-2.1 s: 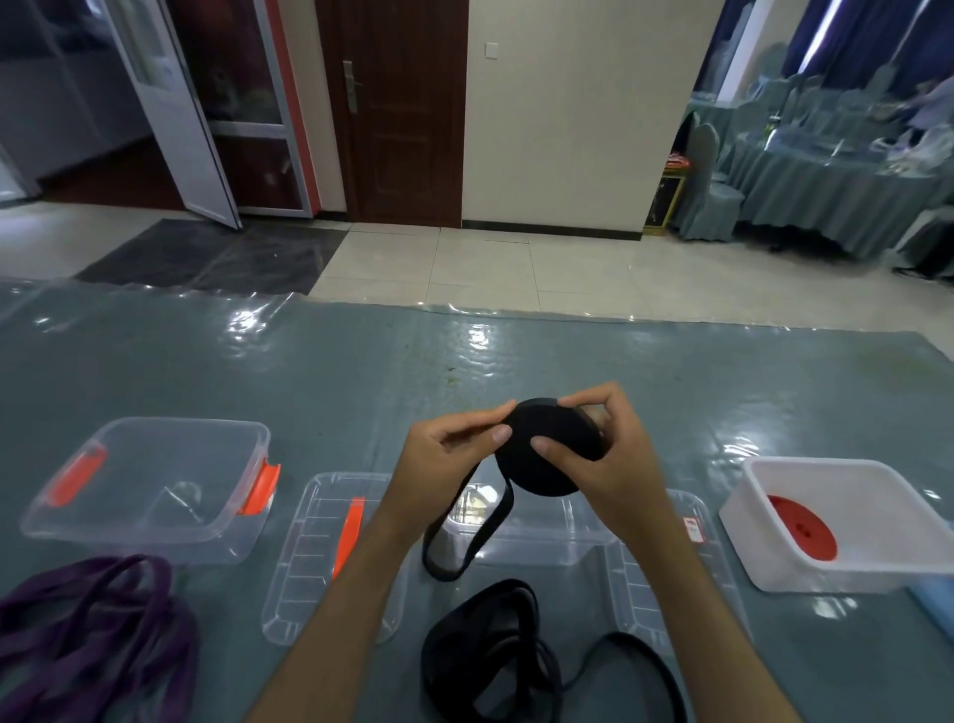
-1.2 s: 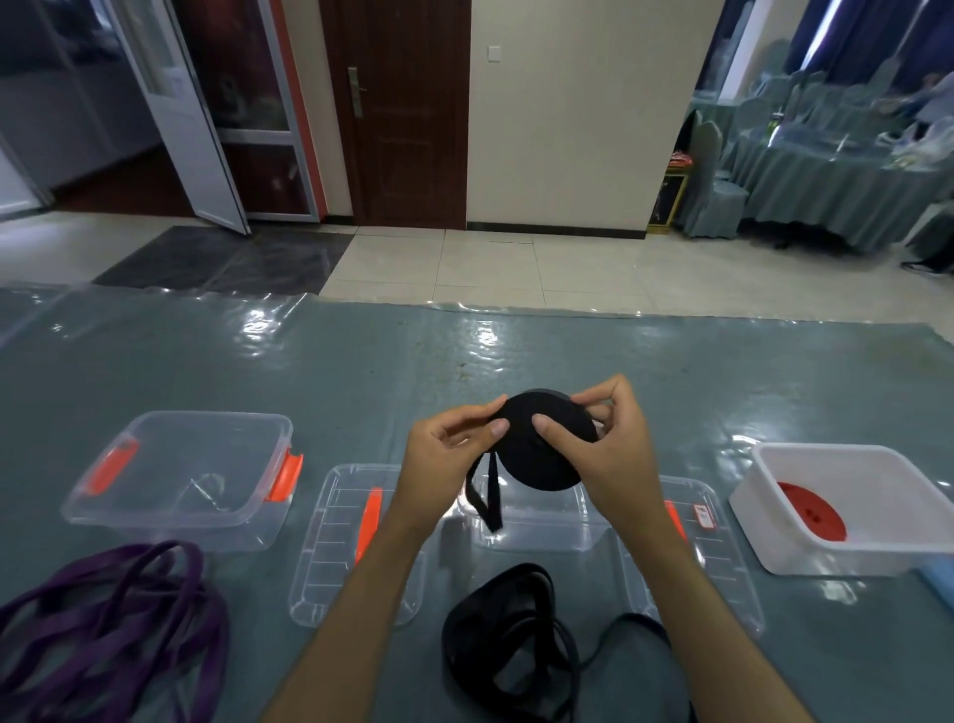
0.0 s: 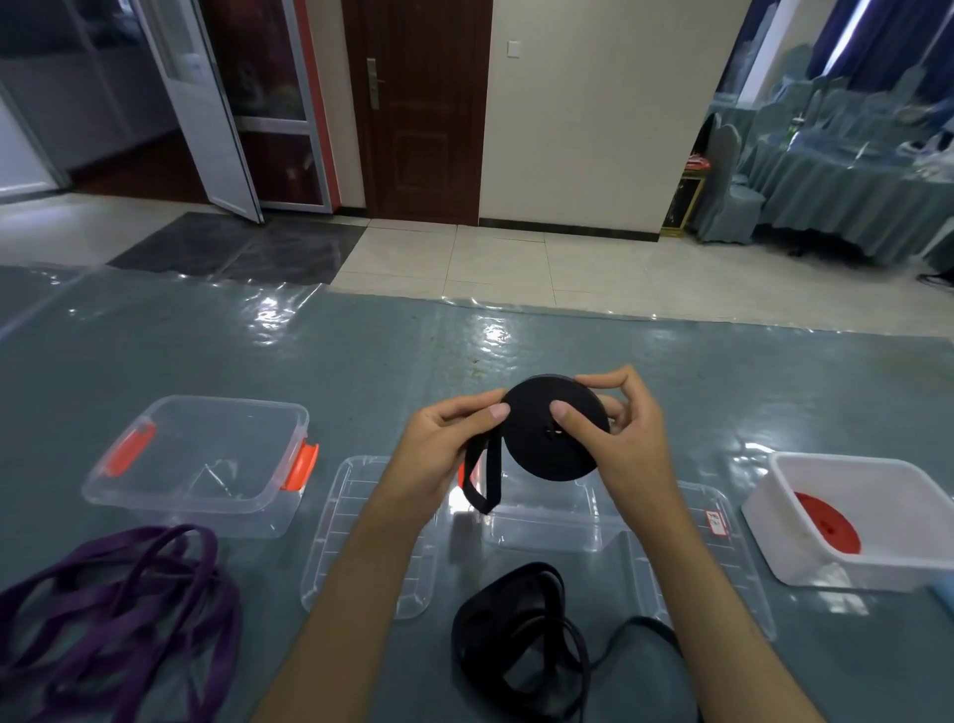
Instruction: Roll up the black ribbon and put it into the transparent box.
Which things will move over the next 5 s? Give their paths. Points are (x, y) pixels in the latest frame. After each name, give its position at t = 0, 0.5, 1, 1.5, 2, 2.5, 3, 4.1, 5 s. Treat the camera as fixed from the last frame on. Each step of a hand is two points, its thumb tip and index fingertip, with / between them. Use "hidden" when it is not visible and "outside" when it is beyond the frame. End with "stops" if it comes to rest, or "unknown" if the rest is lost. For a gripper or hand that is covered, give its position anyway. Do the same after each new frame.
narrow black ribbon: (549, 428) (550, 466) (581, 442) (576, 459) (589, 462) (575, 471) (556, 483) (559, 483) (573, 485)
left hand: (502, 413)/(506, 395) (507, 429)/(501, 430) (456, 456)/(471, 466) (496, 424)/(512, 430) (426, 419)/(445, 412) (416, 416)/(404, 400) (401, 433)/(390, 430) (536, 454)/(535, 430) (532, 455)/(533, 427)
right hand: (556, 407)/(578, 390) (549, 448)/(557, 406) (587, 425)/(602, 390) (579, 443)/(585, 407) (592, 448)/(599, 416) (571, 467)/(570, 436) (551, 479)/(547, 447) (556, 468)/(554, 433) (565, 475)/(580, 424)

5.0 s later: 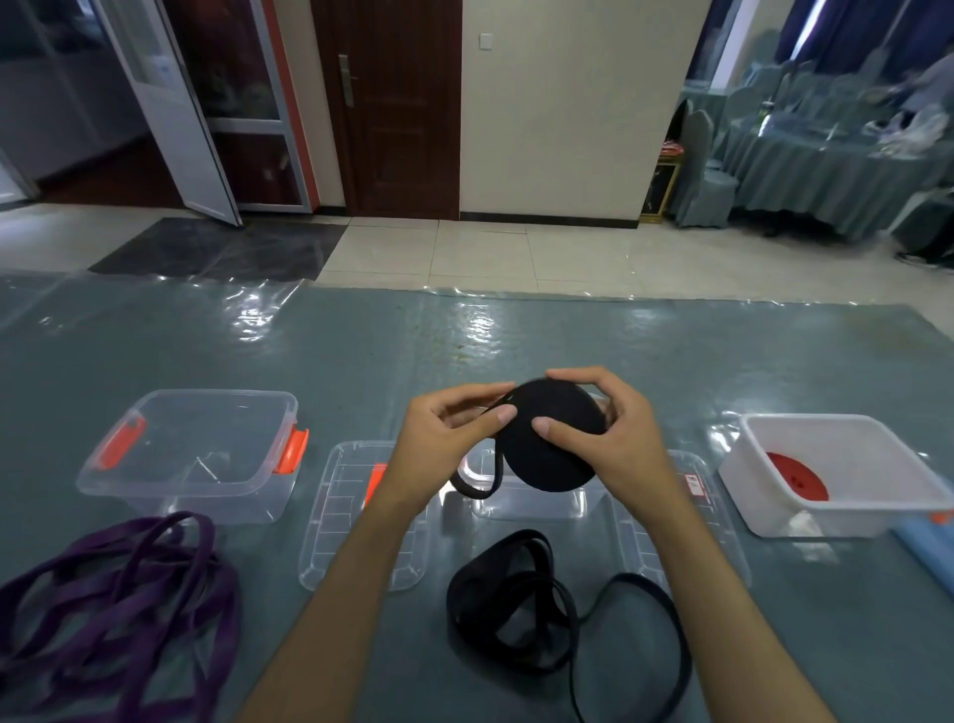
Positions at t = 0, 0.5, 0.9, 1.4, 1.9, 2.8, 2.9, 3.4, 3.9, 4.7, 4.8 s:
narrow black ribbon: (547, 435) (542, 424) (542, 422) (542, 398) (547, 407) (527, 469) (528, 468) (533, 467) (541, 460) stops
wide black ribbon: (517, 602) (517, 602) (517, 602) (517, 602) (517, 602) (517, 602) (517, 602) (517, 602) (517, 602) (559, 632) (562, 629)
left hand: (508, 411)/(509, 387) (504, 399)/(496, 402) (493, 416)/(492, 404) (500, 388)/(495, 391) (522, 407)/(512, 387) (506, 460)/(508, 453) (505, 460)/(508, 458) (506, 452)/(504, 450) (513, 458)/(519, 458) (544, 563)/(559, 558) (562, 557)/(574, 536)
right hand: (539, 426)/(551, 380) (541, 404)/(578, 385) (541, 401)/(554, 371) (545, 379)/(561, 355) (554, 396)/(568, 384) (555, 463)/(549, 471) (554, 462)/(548, 471) (552, 430)/(551, 424) (634, 530)/(626, 520) (652, 592)/(657, 578) (640, 556)/(639, 542)

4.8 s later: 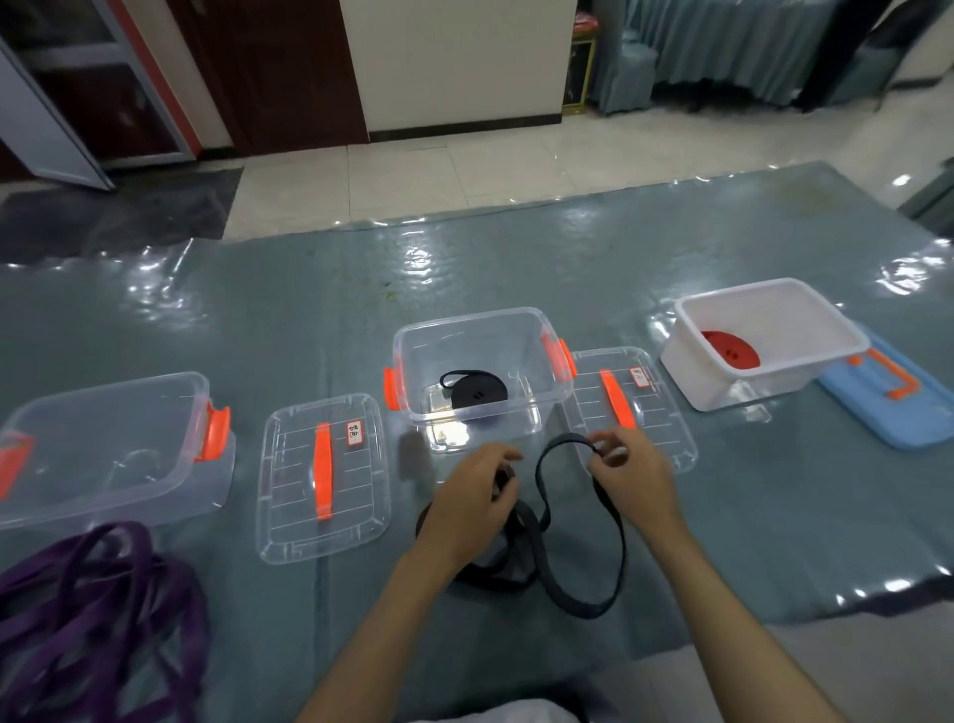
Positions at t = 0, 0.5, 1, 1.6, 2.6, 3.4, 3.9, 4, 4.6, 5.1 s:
wide black ribbon: (529, 540) (517, 464) (483, 443) (474, 459) (478, 466) (473, 451) (458, 441) (455, 445) (445, 449) (425, 414)
left hand: (514, 478)/(522, 456) (563, 389)/(525, 312) (468, 346)/(455, 302) (472, 339)/(453, 310) (485, 356)/(466, 321) (489, 320)/(480, 288) (469, 295)/(431, 283) (464, 301)/(438, 285) (421, 315)/(439, 318) (391, 330)/(406, 301)
right hand: (590, 459)/(588, 446) (532, 298)/(535, 281) (477, 298)/(469, 269) (463, 302)/(479, 292) (491, 324)/(472, 352) (507, 309)/(498, 289) (471, 308)/(477, 296) (471, 307)/(475, 288) (433, 358)/(444, 332) (417, 354)/(427, 321)

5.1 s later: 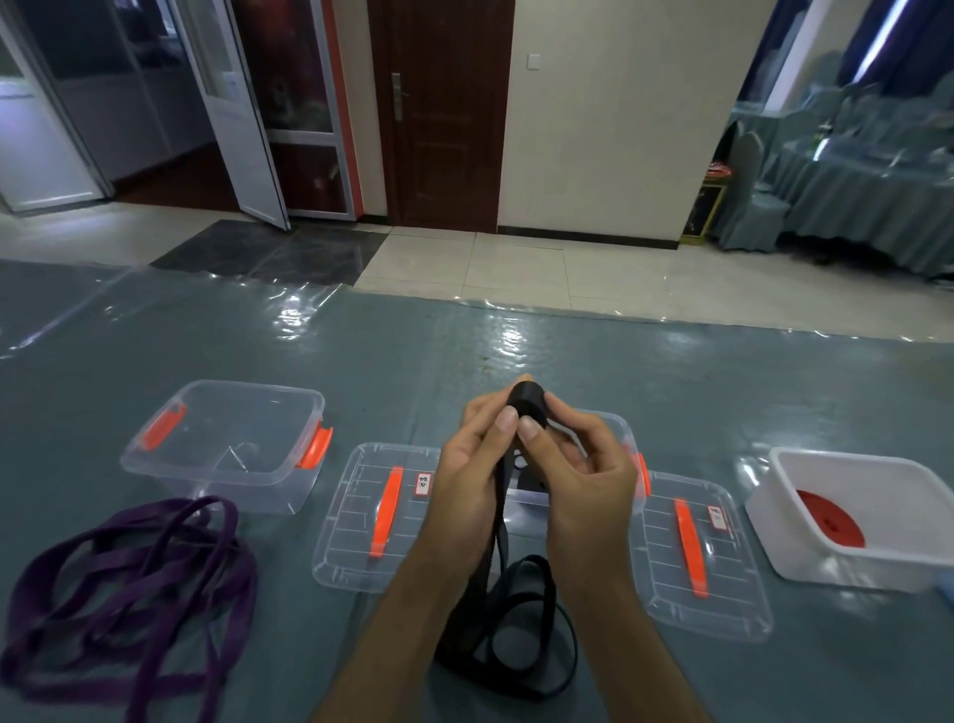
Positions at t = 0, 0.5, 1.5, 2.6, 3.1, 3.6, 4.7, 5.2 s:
wide black ribbon: (505, 484) (531, 394) (522, 392) (541, 360) (529, 353) (532, 359) (547, 347) (561, 347)
left hand: (511, 406)/(526, 385) (523, 403)/(517, 395) (520, 392)/(517, 370) (522, 358)/(528, 336) (514, 345)/(511, 324) (514, 336)/(513, 331) (523, 327)/(535, 307) (541, 326)/(546, 306)
right hand: (526, 431)/(539, 406) (544, 401)/(560, 389) (543, 388)/(545, 385) (549, 365)/(561, 358) (539, 353)/(558, 357) (532, 368)/(558, 356) (552, 356)/(576, 343) (564, 348)/(598, 334)

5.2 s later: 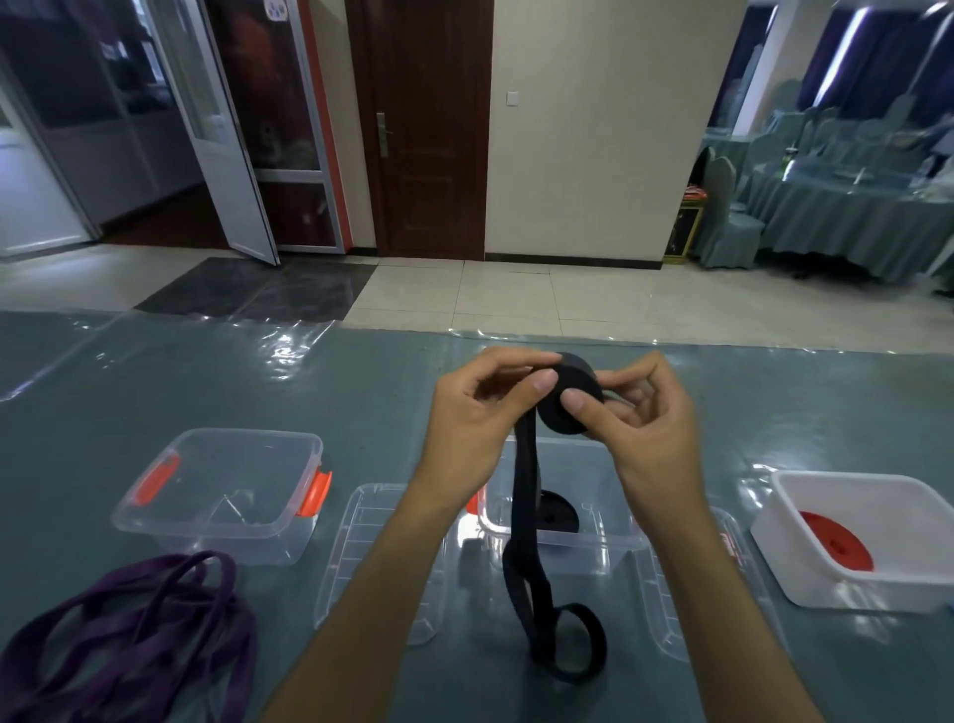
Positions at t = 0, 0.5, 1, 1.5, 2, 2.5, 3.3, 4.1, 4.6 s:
wide black ribbon: (565, 397) (583, 369) (581, 360) (581, 371) (574, 371) (592, 362) (567, 382) (539, 398) (545, 388)
left hand: (544, 377)/(548, 355) (555, 352)/(551, 330) (557, 348)/(566, 322) (562, 350)/(557, 321) (550, 351)/(552, 330) (560, 353)/(566, 313) (544, 362)/(543, 341) (520, 374)/(515, 352) (513, 375)/(512, 347)
right hand: (568, 398)/(600, 382) (582, 363)/(609, 326) (605, 354)/(615, 324) (601, 374)/(627, 365) (595, 362)/(611, 339) (618, 365)/(634, 336) (589, 385)/(615, 391) (549, 401)/(583, 383) (555, 378)/(581, 353)

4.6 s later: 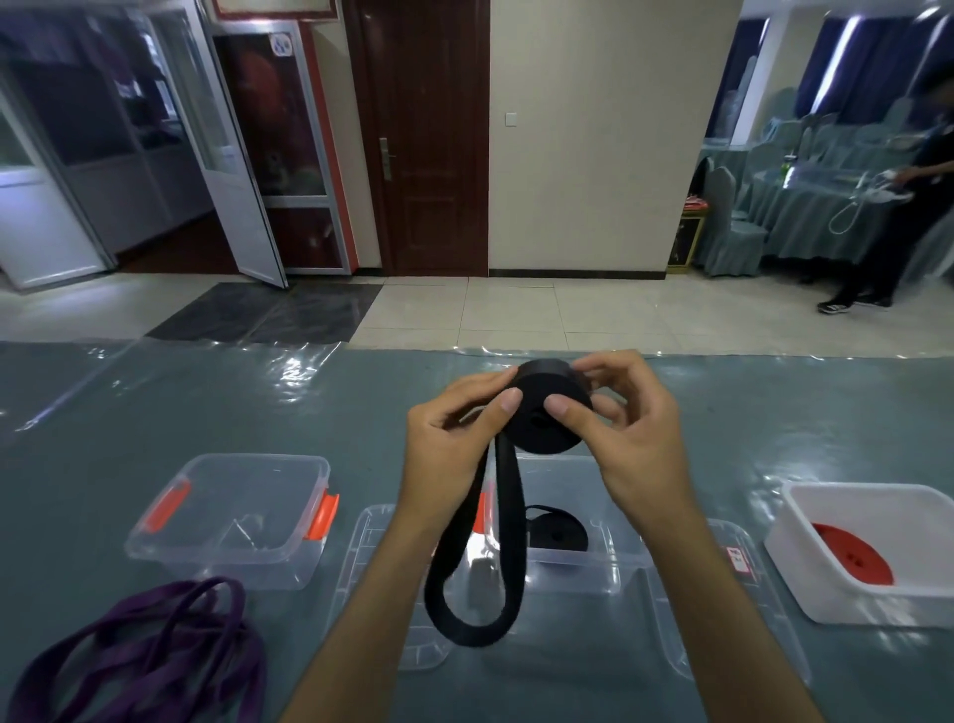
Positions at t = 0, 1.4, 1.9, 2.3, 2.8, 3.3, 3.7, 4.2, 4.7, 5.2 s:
wide black ribbon: (543, 410) (540, 430) (539, 417) (546, 429) (539, 441) (537, 453) (546, 460) (551, 462) (566, 464) (618, 477)
left hand: (511, 397)/(509, 369) (522, 408)/(502, 392) (504, 411)/(501, 383) (510, 416)/(517, 389) (517, 426)/(521, 395) (527, 430)/(529, 393) (541, 434)/(542, 427) (531, 457)/(525, 424) (517, 456)/(509, 430) (486, 473)/(504, 486)
right hand: (551, 400)/(576, 375) (554, 426)/(578, 395) (548, 424)/(560, 379) (551, 420)/(563, 376) (559, 432)/(567, 412) (560, 438)/(580, 422) (557, 453)/(569, 417) (564, 460)/(570, 423) (586, 466)/(582, 423) (644, 474)/(646, 435)

